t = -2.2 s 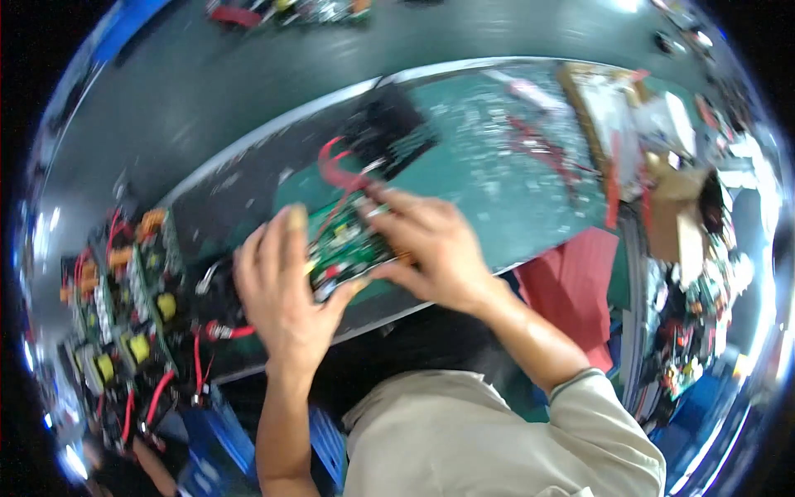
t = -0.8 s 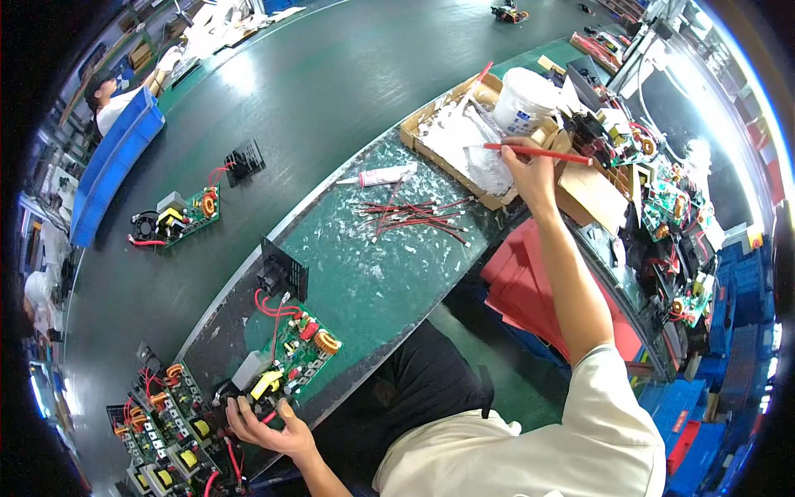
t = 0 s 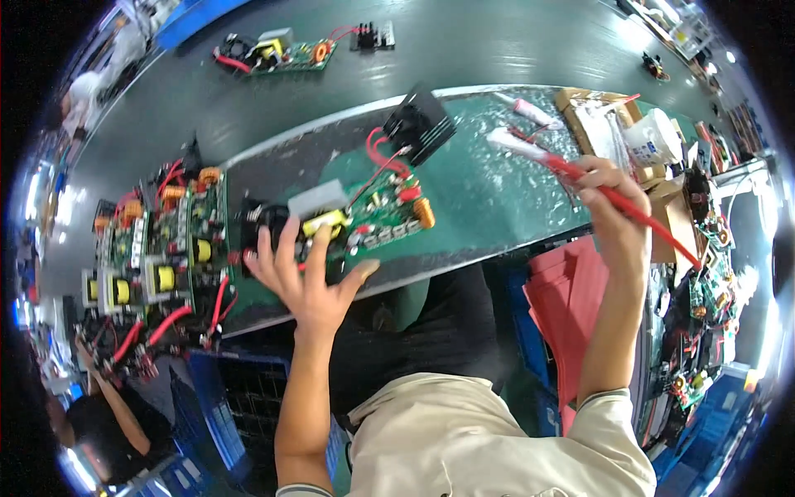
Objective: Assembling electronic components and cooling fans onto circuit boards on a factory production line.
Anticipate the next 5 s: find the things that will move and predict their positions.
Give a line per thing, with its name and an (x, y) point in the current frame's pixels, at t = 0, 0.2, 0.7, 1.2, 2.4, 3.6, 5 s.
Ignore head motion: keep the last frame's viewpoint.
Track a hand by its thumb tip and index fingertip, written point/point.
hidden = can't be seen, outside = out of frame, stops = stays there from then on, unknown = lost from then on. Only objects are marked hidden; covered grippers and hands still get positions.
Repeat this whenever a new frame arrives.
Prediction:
green circuit board with fan and wired black panel: (345, 221) (346, 211) (351, 198) (356, 197) (356, 195) (331, 43) (222, 40)
long red-handled brush: (596, 189) (528, 267) (509, 261) (480, 259) (507, 249) (608, 183) (608, 183)
left hand: (371, 264)/(324, 226) (373, 265)/(323, 214) (373, 261)/(326, 212) (378, 260)/(326, 211) (373, 260)/(327, 212) (264, 37)/(220, 39) unknown
right hand: (582, 193)/(580, 179) (490, 249)/(482, 231) (450, 240)/(446, 228) (422, 244)/(413, 234) (446, 245)/(432, 231) (632, 191)/(630, 163) (427, 202)/(422, 185)

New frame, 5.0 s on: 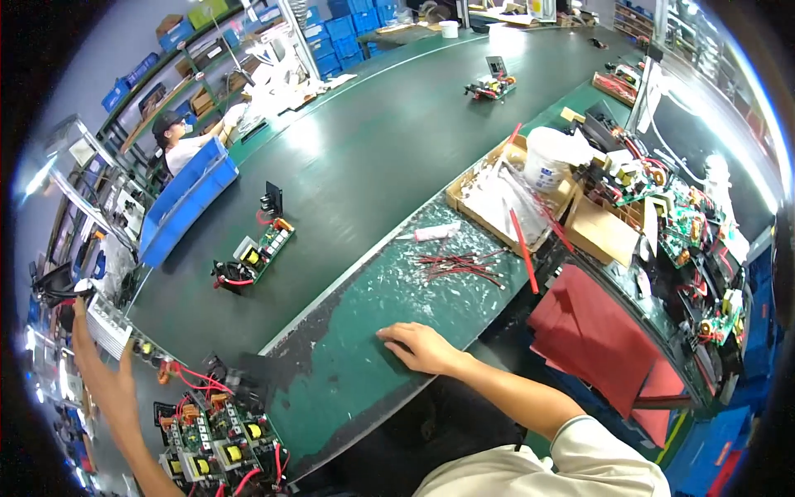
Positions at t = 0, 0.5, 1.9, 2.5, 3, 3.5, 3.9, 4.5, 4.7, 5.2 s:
green circuit board with fan and wired black panel: (124, 338) (287, 401) (356, 395) (357, 398) (354, 398) (360, 397) (346, 390) (361, 397) (360, 395) (347, 390)
left hand: (117, 342)/(78, 302) (276, 406)/(194, 352) (301, 379)/(299, 376) (311, 367)/(316, 361) (309, 361)/(311, 355) (303, 359)/(268, 339) (325, 363)/(317, 338) (350, 355)/(333, 352) (345, 355)/(328, 351) (335, 374)/(298, 320)
right hand: (388, 347)/(381, 336) (403, 411)/(372, 386) (320, 349)/(324, 341) (341, 323)/(341, 333) (331, 354)/(333, 356) (348, 346)/(342, 351) (345, 348)/(343, 349) (337, 345)/(338, 346) (335, 346)/(335, 347) (348, 349)/(343, 349)

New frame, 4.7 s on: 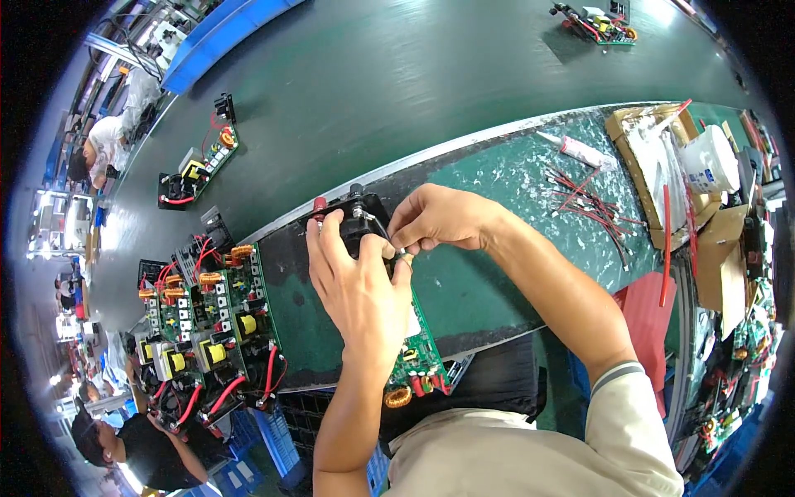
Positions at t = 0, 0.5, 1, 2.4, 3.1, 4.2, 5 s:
green circuit board with fan and wired black panel: (405, 328) (395, 315) (392, 316) (404, 327) (403, 324) (406, 329) (409, 327)
left hand: (403, 262)/(383, 253) (382, 290)/(352, 196) (382, 295)/(380, 218) (395, 295)/(376, 239) (395, 296)/(373, 239) (400, 297)/(371, 260) (399, 294)/(370, 257)
right hand: (393, 244)/(391, 244) (406, 251)/(398, 248) (402, 248)/(396, 245) (402, 264)/(393, 257) (401, 259)/(388, 251) (390, 264)/(399, 264) (389, 260)/(394, 256)

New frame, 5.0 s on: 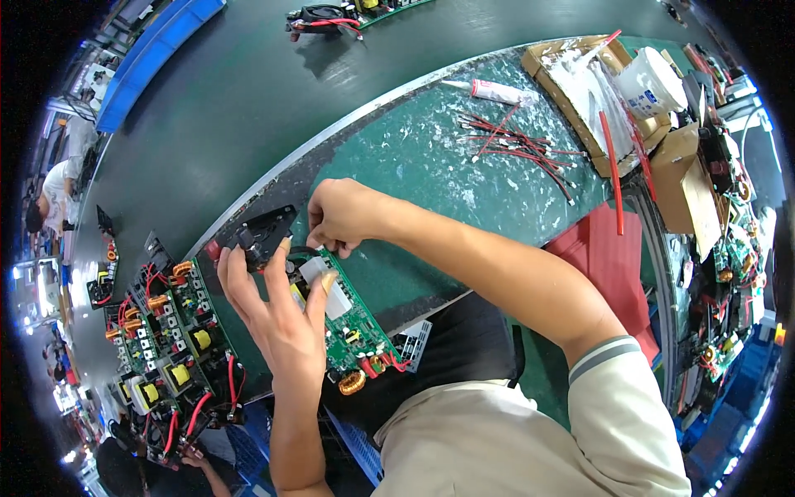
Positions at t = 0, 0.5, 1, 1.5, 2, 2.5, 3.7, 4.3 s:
green circuit board with fan and wired black panel: (329, 308) (332, 311) (323, 339) (316, 351) (316, 351) (316, 351) (323, 295) (324, 296)
white and pink glue tube: (497, 92) (497, 92) (472, 63) (373, 173) (283, 178) (347, 236) (379, 242) (377, 241)
left hand: (326, 277)/(284, 246) (313, 275)/(277, 234) (320, 258)/(271, 209) (396, 162)/(319, 118) (280, 191)/(209, 170) (323, 258)/(262, 203) (354, 303)/(306, 262) (357, 305)/(302, 262)
right hand: (316, 246)/(322, 241) (321, 221)/(329, 209) (475, 82)/(470, 56) (410, 179)/(397, 135) (426, 145)/(409, 122) (421, 263)/(408, 186) (397, 238)/(377, 236) (394, 240)/(376, 237)

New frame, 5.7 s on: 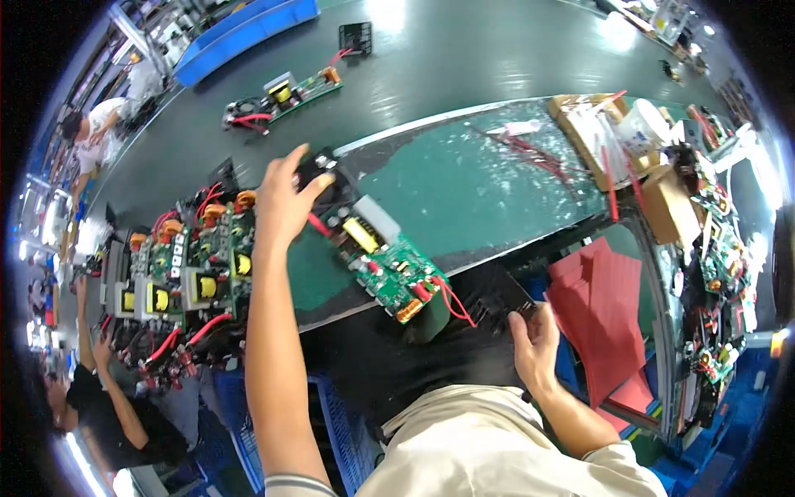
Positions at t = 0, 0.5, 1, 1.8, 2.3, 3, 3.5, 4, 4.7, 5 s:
green circuit board with fan and wired black panel: (370, 242) (356, 204) (356, 208) (370, 215) stops
thin red and black wire: hidden hidden hidden (561, 141) (481, 178) (439, 209) (408, 180) (395, 185) (378, 177) (403, 182)
left hand: (326, 179)/(303, 147) (296, 239)/(248, 217) (397, 200)/(363, 144) (392, 209)/(381, 156) (438, 224)/(431, 202) (398, 244)/(380, 211) (389, 270)/(381, 225) (388, 267)/(377, 219) (375, 191)/(371, 160) (388, 193)/(387, 177)
right hand: (510, 316)/(517, 314) (491, 118)/(494, 118) (525, 155)/(521, 152) (555, 135)/(553, 133) (476, 187)/(475, 179) (434, 220)/(426, 216) (390, 199)/(390, 195) (383, 206)/(382, 199) (386, 173)/(385, 169) (416, 181)/(412, 184)

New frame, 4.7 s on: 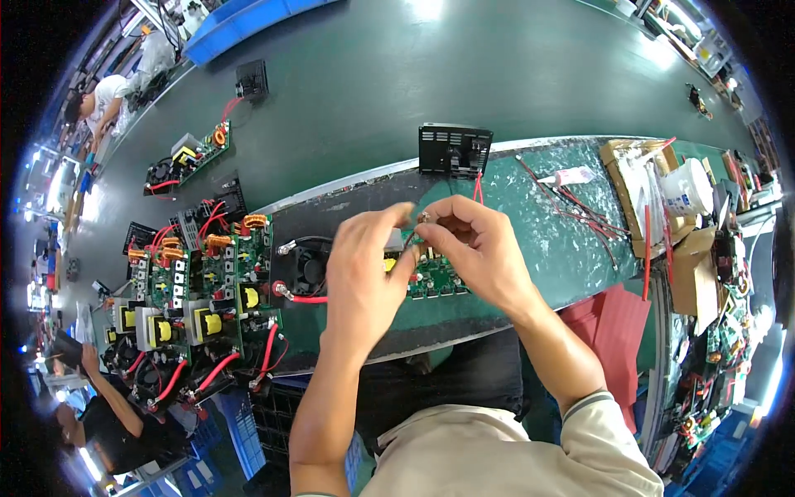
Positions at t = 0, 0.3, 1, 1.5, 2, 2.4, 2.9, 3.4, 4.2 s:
thin red and black wire: (415, 232) (442, 238) (433, 226) (444, 233) (441, 249) (439, 248) (491, 234) stops
left hand: (409, 247)/(410, 212) (424, 249)/(426, 231) (432, 237)/(431, 224) (438, 242)/(440, 229) (435, 266)/(437, 249) (433, 259)/(431, 245) (485, 242)/(489, 231) (479, 241)/(489, 228) (475, 243)/(483, 231)
right hand: (425, 229)/(424, 222) (457, 240)/(452, 238) (419, 153)/(424, 137) (508, 146)/(511, 122) (515, 146)/(474, 155) (511, 162)/(500, 155) (535, 249)/(529, 252) (510, 240)/(509, 228) (516, 242)/(521, 216)

